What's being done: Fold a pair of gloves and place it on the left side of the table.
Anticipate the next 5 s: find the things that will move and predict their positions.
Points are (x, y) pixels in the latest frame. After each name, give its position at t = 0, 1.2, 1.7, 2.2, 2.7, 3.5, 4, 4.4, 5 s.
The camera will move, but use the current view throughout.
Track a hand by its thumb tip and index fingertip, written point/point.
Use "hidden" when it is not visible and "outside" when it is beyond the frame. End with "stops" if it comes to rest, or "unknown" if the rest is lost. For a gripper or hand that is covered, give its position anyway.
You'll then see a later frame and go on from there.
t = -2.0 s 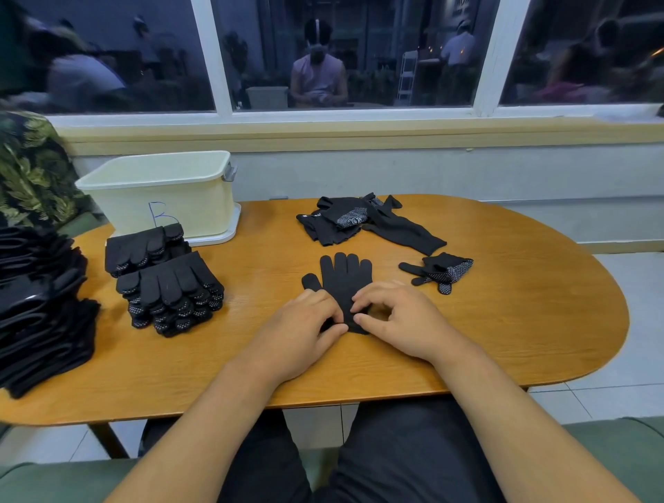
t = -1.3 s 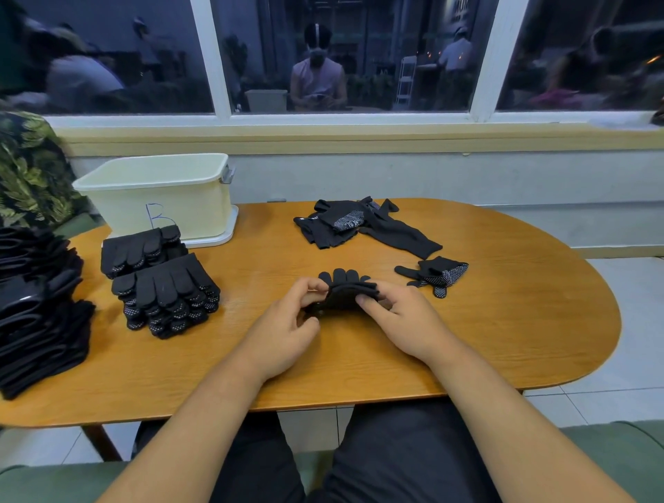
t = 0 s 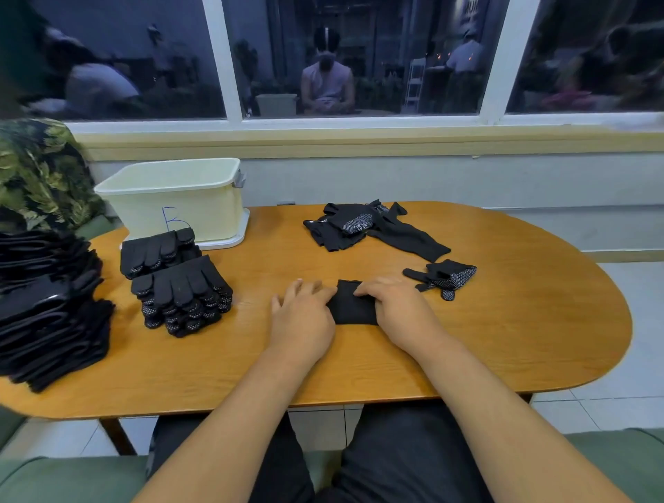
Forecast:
pair of black knit gloves: (351, 303) (270, 308) (167, 291) (159, 270) (176, 273) stops
black dotted knit glove: (445, 276) (445, 276) (445, 276) (445, 276) (445, 276) (445, 276) (396, 281) (351, 290) (341, 296)
left hand: (321, 302)/(334, 282) (225, 293)/(252, 292) (126, 284)/(124, 277) (137, 268)/(133, 253) (176, 265)/(174, 250) (329, 284)/(320, 276) (337, 293)/(336, 281) (346, 294)/(338, 278) (310, 273)/(304, 267)
right hand: (385, 299)/(359, 294) (287, 288)/(277, 281) (215, 281)/(218, 270) (198, 258)/(185, 256) (248, 253)/(231, 250) (401, 272)/(384, 261) (400, 285)/(390, 272) (343, 267)/(353, 271) (358, 276)/(361, 260)

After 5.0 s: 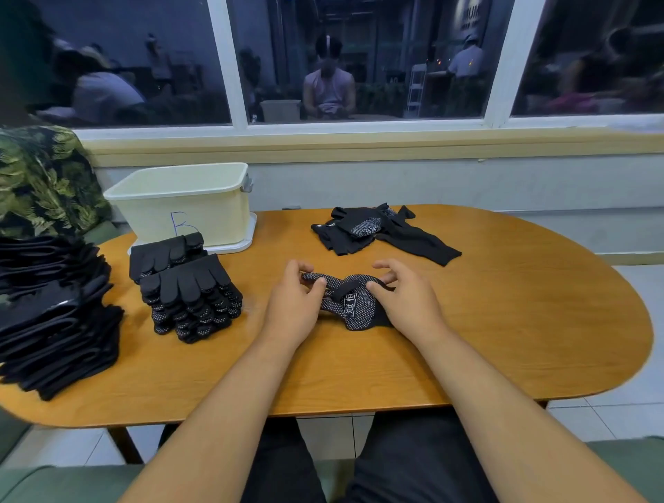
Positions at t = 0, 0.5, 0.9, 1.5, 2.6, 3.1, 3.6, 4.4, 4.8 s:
black dotted knit glove: (352, 301) (352, 303) (357, 295) (352, 299) (341, 345) stops
black dotted knit glove: (362, 224) (362, 224) (362, 224) (362, 224) (359, 223) (352, 204) (337, 215) (333, 277) (334, 293)
left hand: (321, 277)/(314, 271) (311, 290)/(314, 278) (350, 299)/(343, 295) (354, 306)/(351, 280) (366, 284)/(344, 256) (356, 280)/(345, 262) (324, 299)/(316, 288) (331, 305)/(311, 288) (331, 313)/(311, 280)
right hand: (369, 280)/(373, 263) (380, 296)/(361, 290) (392, 301)/(377, 303) (384, 278)/(374, 279) (355, 206)/(355, 205) (358, 166)/(355, 169) (340, 183)/(337, 181) (348, 278)/(342, 271) (347, 321)/(332, 312)

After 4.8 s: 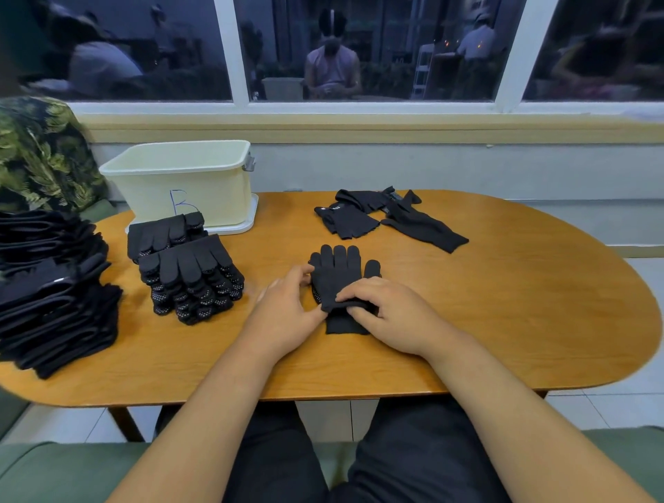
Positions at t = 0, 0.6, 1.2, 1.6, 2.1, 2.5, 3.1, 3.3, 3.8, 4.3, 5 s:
black dotted knit glove: (338, 278) (339, 279) (340, 282) (340, 282) (343, 288) (332, 293) (340, 289) (342, 289) stops
left hand: (336, 298)/(315, 264) (333, 299)/(320, 272) (330, 297)/(318, 268) (327, 301)/(324, 277) (339, 308)/(337, 300) (343, 307)/(328, 275) (342, 304)/(316, 267) (340, 297)/(314, 263) (316, 296)/(312, 271) (325, 298)/(317, 277) (329, 301)/(326, 285)
right hand: (352, 307)/(336, 297) (356, 301)/(340, 295) (355, 306)/(340, 302) (355, 311)/(339, 305) (361, 294)/(351, 289) (336, 288)/(322, 270) (347, 261)/(342, 237) (366, 272)/(357, 264) (380, 316)/(364, 305) (364, 324)/(361, 313) (365, 320)/(365, 322)

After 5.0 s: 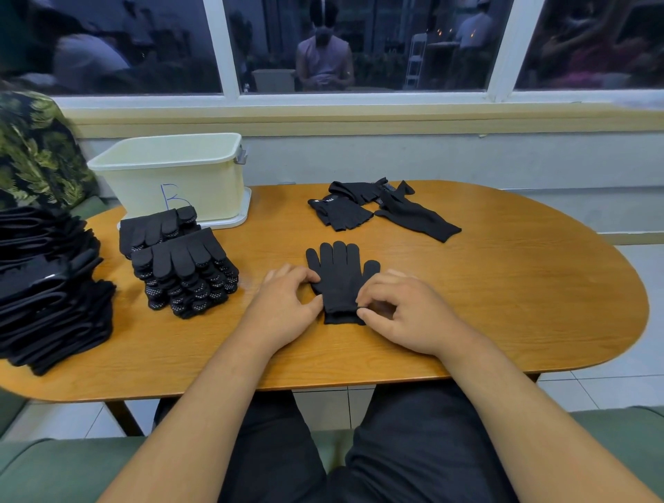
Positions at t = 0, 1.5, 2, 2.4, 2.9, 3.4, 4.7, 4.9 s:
black dotted knit glove: (341, 319) (348, 306) (350, 282) (355, 274) (352, 272) stops
black dotted knit glove: (340, 280) (342, 276) (349, 273) (355, 249) hidden hidden hidden hidden
left hand: (323, 292)/(320, 276) (354, 312)/(350, 310) (319, 296)/(337, 278) (339, 278)/(333, 274) (335, 261)/(331, 260) (328, 269)/(336, 251) (331, 250)/(330, 245) (335, 259)/(339, 252)
right hand: (359, 310)/(359, 312) (355, 316)/(347, 294) (365, 285)/(357, 285) (369, 273)/(361, 274) (361, 260)/(370, 270) (366, 263)/(349, 259) (362, 259)/(354, 252) (363, 257)/(356, 253)

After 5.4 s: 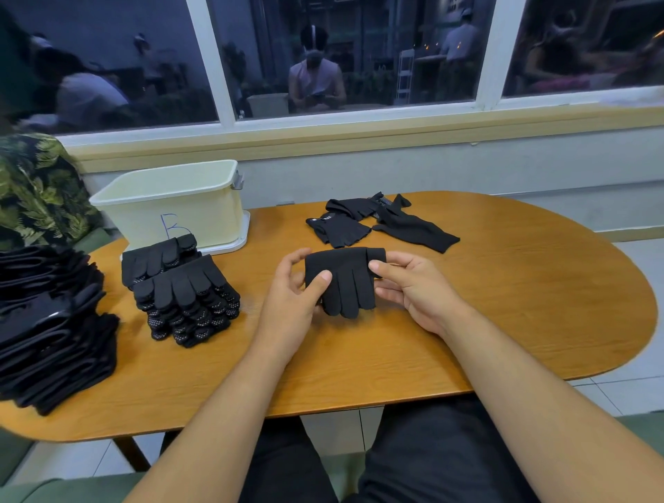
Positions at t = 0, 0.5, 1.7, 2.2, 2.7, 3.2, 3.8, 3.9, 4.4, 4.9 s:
black dotted knit glove: (344, 279) (293, 261) (159, 250) stops
black fingerless glove: (338, 229) (338, 229) (338, 229) (338, 229) (338, 229) (336, 220) (354, 212) (350, 217) (339, 209) (325, 198)
left hand: (328, 275)/(314, 250) (267, 266)/(268, 248) (116, 247)/(124, 252) (177, 222)/(200, 212) (312, 253)/(322, 245) (329, 240)/(326, 222) (345, 221)/(346, 218) (336, 213)/(340, 223) (334, 231)/(320, 217) (319, 243)/(327, 234)
right hand: (371, 262)/(366, 255) (329, 254)/(324, 243) (177, 228)/(174, 231) (255, 204)/(248, 208) (373, 245)/(359, 236) (351, 233)/(347, 235) (368, 208)/(361, 213) (364, 212)/(355, 215) (368, 220)/(356, 210) (344, 215)/(341, 215)

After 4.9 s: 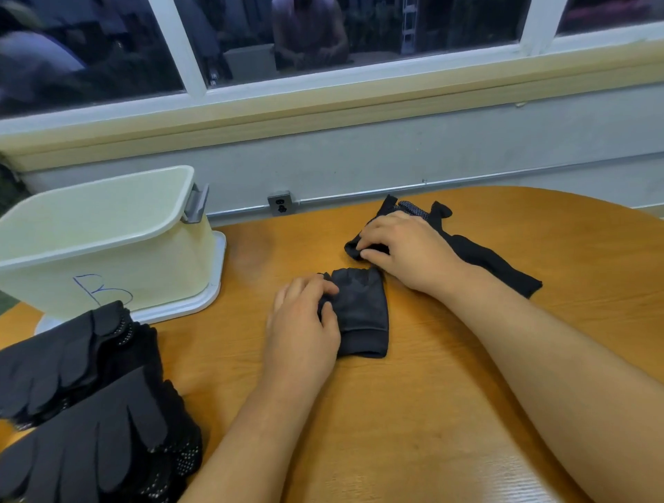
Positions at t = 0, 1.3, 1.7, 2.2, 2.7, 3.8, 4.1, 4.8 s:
black fingerless glove: (359, 311) (359, 311) (359, 311) (359, 311) (359, 311) (359, 311) (359, 311) (360, 354)
black fingerless glove: (365, 239) (361, 278) (366, 271) (355, 222) (341, 239) (344, 302) (345, 309) (357, 309)
left hand: (326, 302)/(338, 289) (331, 288)/(321, 238) (331, 283)/(338, 244) (278, 258)/(296, 253) (327, 320)/(334, 312) (330, 328)/(313, 295) (314, 330)/(308, 312) (328, 277)/(319, 292)
right hand: (361, 250)/(356, 246) (338, 230)/(341, 195) (353, 232)/(341, 220) (365, 189)/(356, 176) (346, 216)/(338, 201) (370, 316)/(368, 314) (379, 344)/(372, 340) (375, 285)/(377, 270)

